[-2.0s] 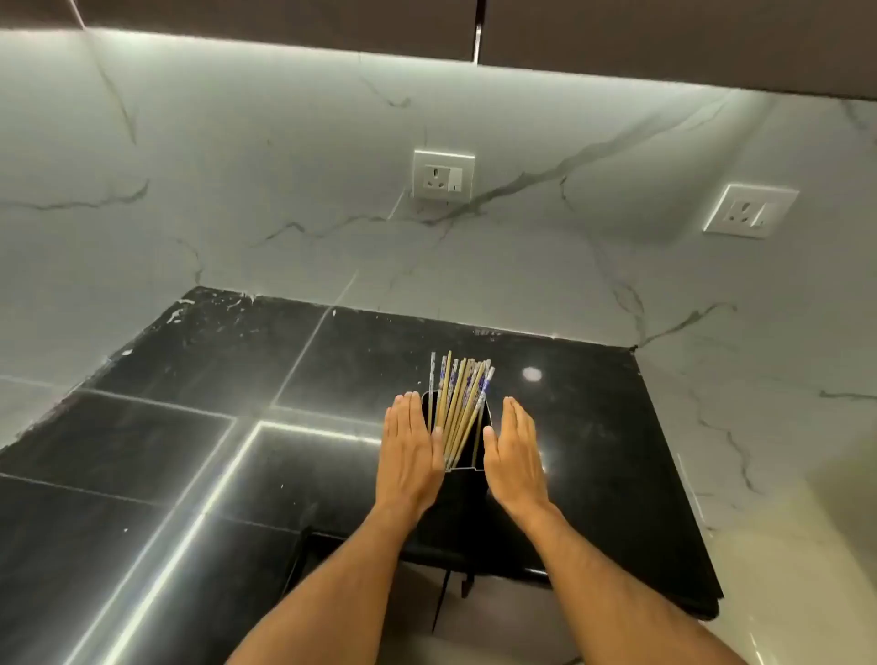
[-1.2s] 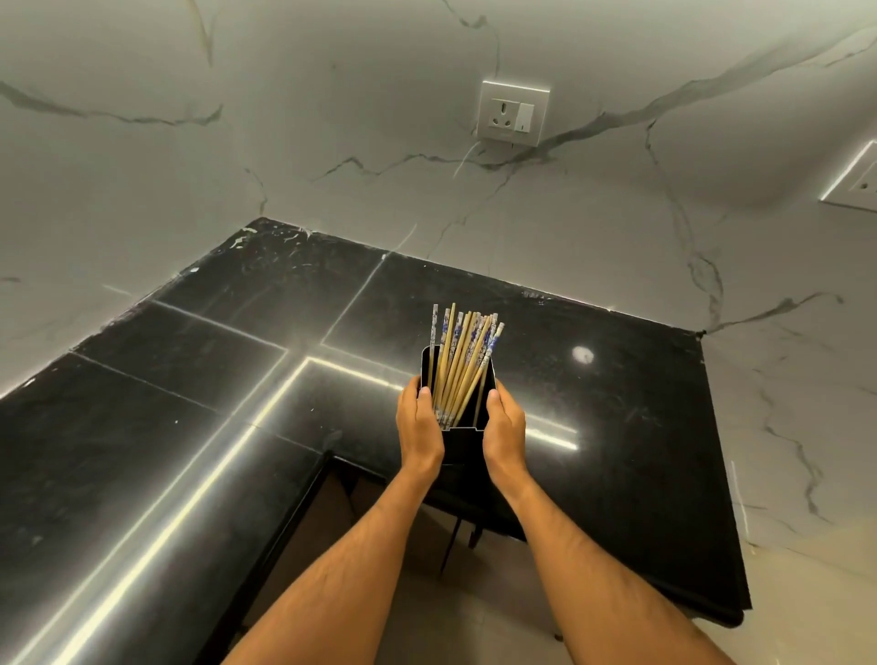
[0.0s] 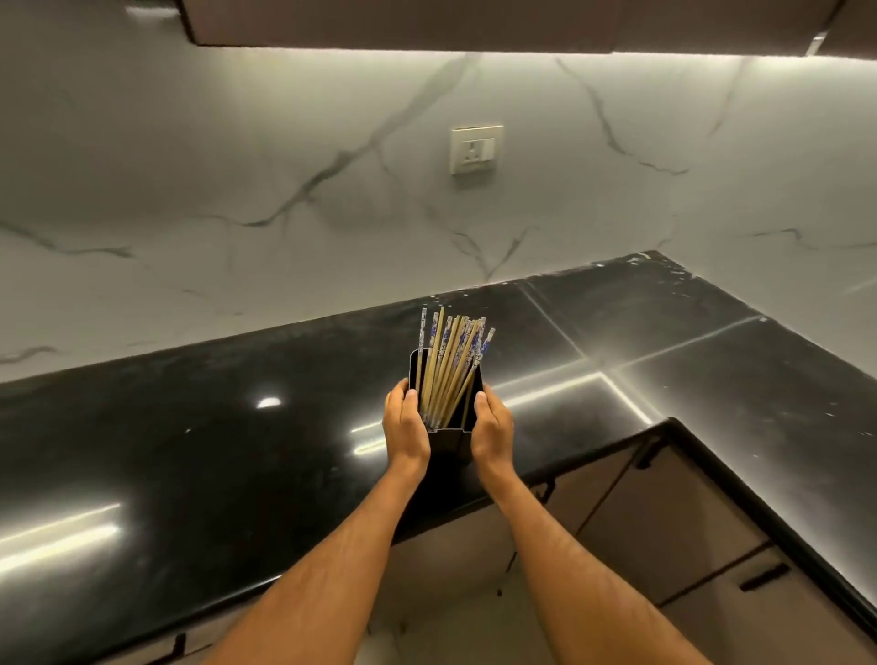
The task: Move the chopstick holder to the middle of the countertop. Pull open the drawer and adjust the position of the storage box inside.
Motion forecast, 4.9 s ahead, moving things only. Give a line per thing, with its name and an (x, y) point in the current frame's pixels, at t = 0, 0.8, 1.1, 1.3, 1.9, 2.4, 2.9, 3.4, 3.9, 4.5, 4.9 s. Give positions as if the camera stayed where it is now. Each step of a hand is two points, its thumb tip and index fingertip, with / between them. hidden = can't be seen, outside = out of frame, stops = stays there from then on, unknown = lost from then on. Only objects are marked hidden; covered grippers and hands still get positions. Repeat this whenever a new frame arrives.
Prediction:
black chopstick holder: (448, 414) (125, 511) (70, 532) (75, 525) (79, 503) (57, 525) stops
kitchen drawer: (260, 603) (260, 603) (260, 603) (260, 603) (260, 603) (260, 603) (260, 603) (247, 614) (249, 626) (241, 662) outside
left hand: (409, 391)/(412, 380) (50, 501)/(76, 479) (2, 523)/(34, 500) (10, 516)/(41, 495) (9, 490)/(32, 470) outside outside outside outside outside outside
right hand: (483, 392)/(458, 383) (164, 473)/(136, 476) (106, 492)/(77, 494) (107, 487)/(73, 492) (103, 463)/(88, 461) (94, 594)/(122, 549) outside outside outside outside outside

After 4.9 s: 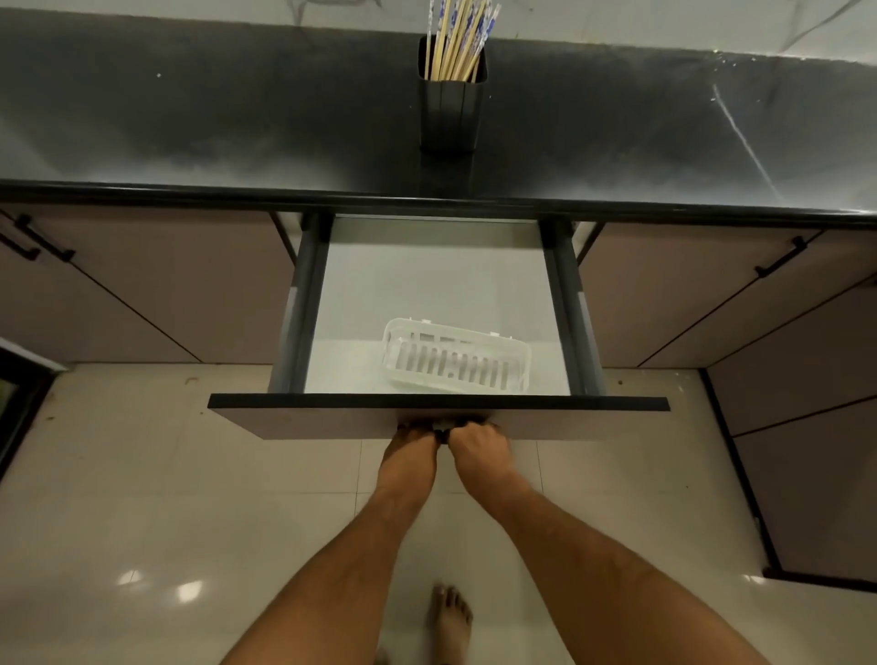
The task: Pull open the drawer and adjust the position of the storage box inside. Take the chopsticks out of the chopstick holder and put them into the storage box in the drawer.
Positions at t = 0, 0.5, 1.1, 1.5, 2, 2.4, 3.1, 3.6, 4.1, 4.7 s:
clear plastic storage box: (456, 358) (456, 358) (458, 366) (454, 383) (443, 382) (446, 381) hidden hidden hidden hidden
bunch of blue-patterned wooden chopsticks: hidden hidden hidden hidden hidden hidden hidden (450, 23) (448, 38) (449, 46)
left hand: (441, 444)/(438, 426) (445, 449)/(451, 454) (402, 357)/(410, 344) (393, 344)/(388, 338) (379, 354)/(375, 350) (383, 318)/(378, 311) (426, 15)/outside (434, 28)/(432, 24) (437, 19)/(439, 26) (436, 21)/(443, 21)
right hand: (462, 446)/(452, 438) (474, 446)/(471, 453) (529, 352)/(520, 362) (530, 371)/(530, 372) (518, 355)/(519, 345) (524, 334)/(524, 326) (495, 41)/(509, 19) (451, 8)/(455, 4) (455, 12)/(447, 11) (447, 19)/(446, 16)

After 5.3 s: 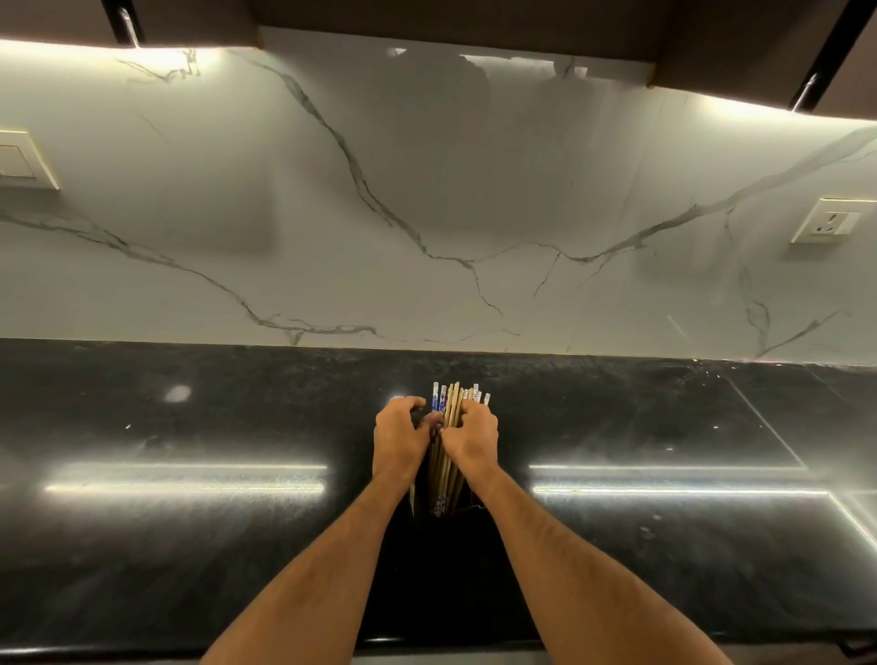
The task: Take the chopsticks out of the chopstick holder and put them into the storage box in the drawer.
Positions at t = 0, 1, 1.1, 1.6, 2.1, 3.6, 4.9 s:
bunch of blue-patterned wooden chopsticks: (444, 443) (481, 397) (487, 401) (490, 430) (486, 445) (476, 455) (476, 396)
left hand: (436, 413)/(426, 403) (491, 406)/(498, 409) (496, 409)/(502, 419) (486, 416)/(502, 426) (485, 431)/(494, 428) (473, 426)/(499, 430) (491, 399)/(501, 391)
right hand: (440, 429)/(445, 420) (485, 358)/(486, 348) (487, 362)/(494, 349) (495, 381)/(507, 376) (504, 403)/(502, 387) (463, 451)/(439, 442) (537, 438)/(474, 428)

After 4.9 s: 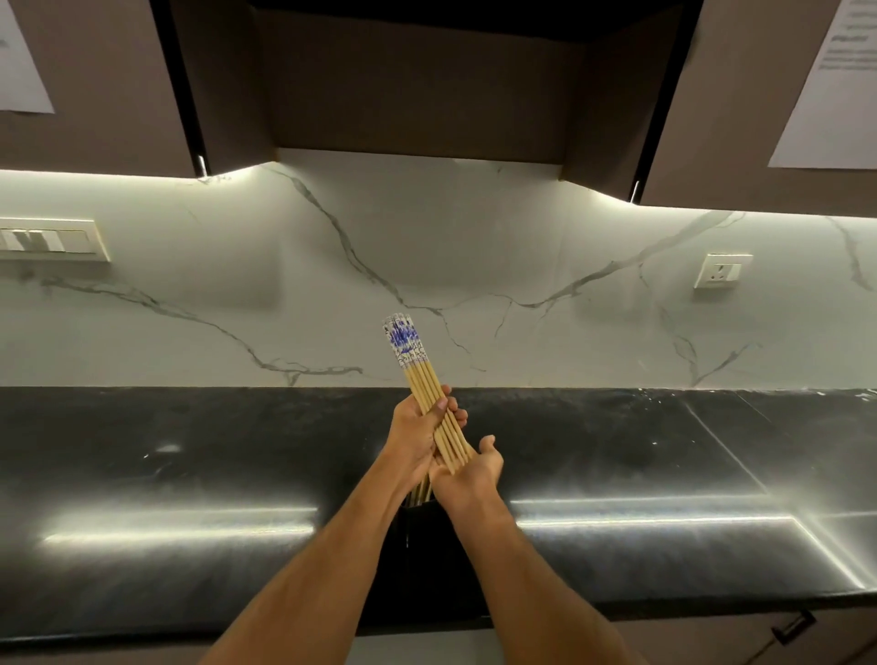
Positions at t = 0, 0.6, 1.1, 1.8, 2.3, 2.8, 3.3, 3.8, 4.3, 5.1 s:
bunch of blue-patterned wooden chopsticks: (433, 402) (426, 402) (460, 461) (471, 475) (478, 480) (489, 490) (468, 510) (422, 621) outside outside
left hand: (442, 402)/(451, 396) (438, 413)/(449, 407) (472, 478)/(480, 471) (478, 488)/(488, 487) (487, 496)/(493, 495) (496, 504)/(503, 503) (470, 527)/(473, 526) (390, 634)/(400, 616) outside outside
right hand: (480, 433)/(434, 428) (490, 427)/(455, 442) (454, 408)/(448, 401) (472, 423)/(472, 409) (478, 435)/(492, 385) (489, 442)/(499, 398) (493, 455)/(520, 409) (451, 626)/(441, 607) outside outside

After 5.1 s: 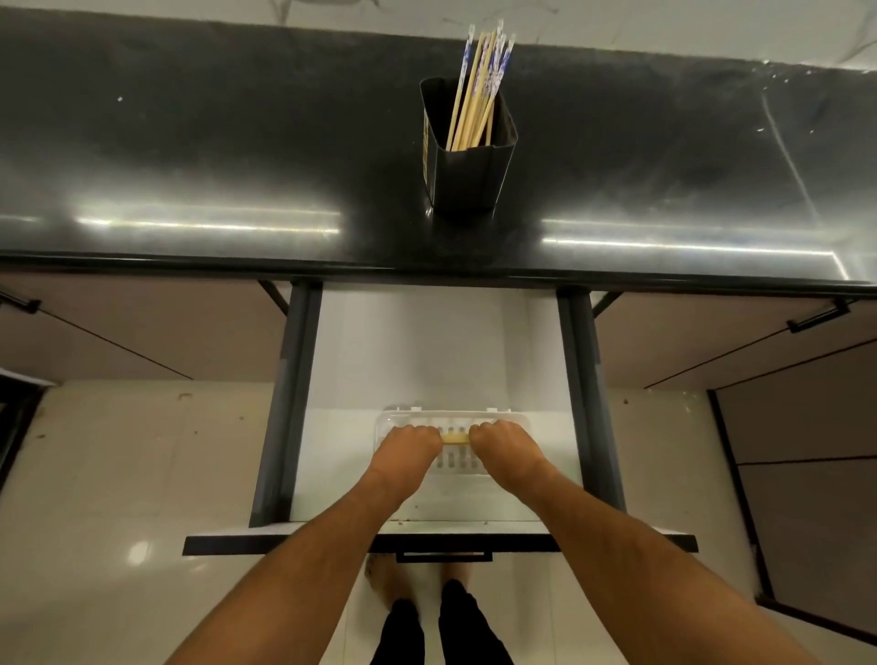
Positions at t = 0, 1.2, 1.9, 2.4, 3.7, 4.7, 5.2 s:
bunch of blue-patterned wooden chopsticks: (454, 439) (452, 456) (454, 458) (454, 458) hidden hidden hidden
left hand: (411, 450)/(426, 436) (410, 445)/(427, 429) (351, 416)/(361, 427) (364, 431)/(371, 445) (487, 66)/(485, 74) (481, 74)/(486, 81) (479, 74)/(484, 78)
right hand: (485, 443)/(481, 438) (488, 446)/(479, 438) (557, 411)/(546, 414) (540, 425)/(530, 435) (508, 59)/(509, 69) (486, 77)/(494, 63) (488, 74)/(491, 66)

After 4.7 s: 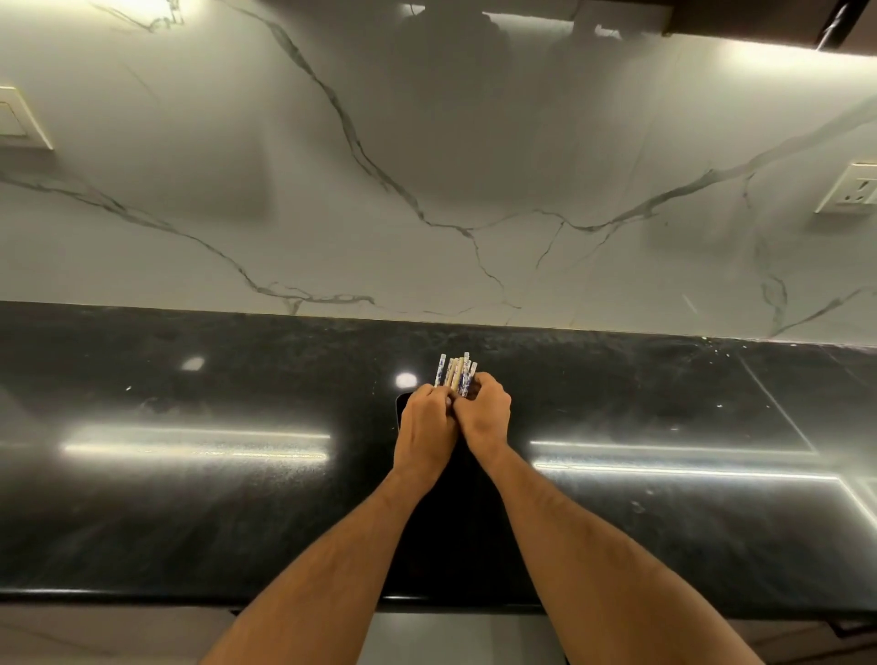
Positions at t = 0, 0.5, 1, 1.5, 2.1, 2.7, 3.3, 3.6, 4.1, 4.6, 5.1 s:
small bunch of blue-patterned wooden chopsticks: (456, 388) (455, 388) (452, 387) (449, 388) (452, 392) (464, 369) (471, 430) (463, 402) (425, 349) (442, 336) (455, 329)
single wooden chopstick: hidden hidden hidden hidden hidden hidden (534, 299) (505, 277) hidden hidden hidden
left hand: (449, 399)/(454, 402) (448, 397)/(453, 398) (452, 396)/(450, 395) (451, 394)/(450, 401) (443, 398)/(443, 397) (475, 370)/(490, 375) (483, 436)/(503, 441) (479, 405)/(500, 404) (428, 349)/(453, 342) (447, 329)/(469, 329) (473, 354)/(496, 354)
right hand: (455, 396)/(462, 384) (457, 393)/(460, 384) (454, 384)/(454, 376) (454, 383)/(453, 374) (445, 375)/(454, 370) (468, 309)/(476, 305) (580, 223)/(576, 209) (485, 326)/(472, 312) (465, 445)/(448, 429) (559, 402)/(495, 397) (532, 394)/(455, 375)

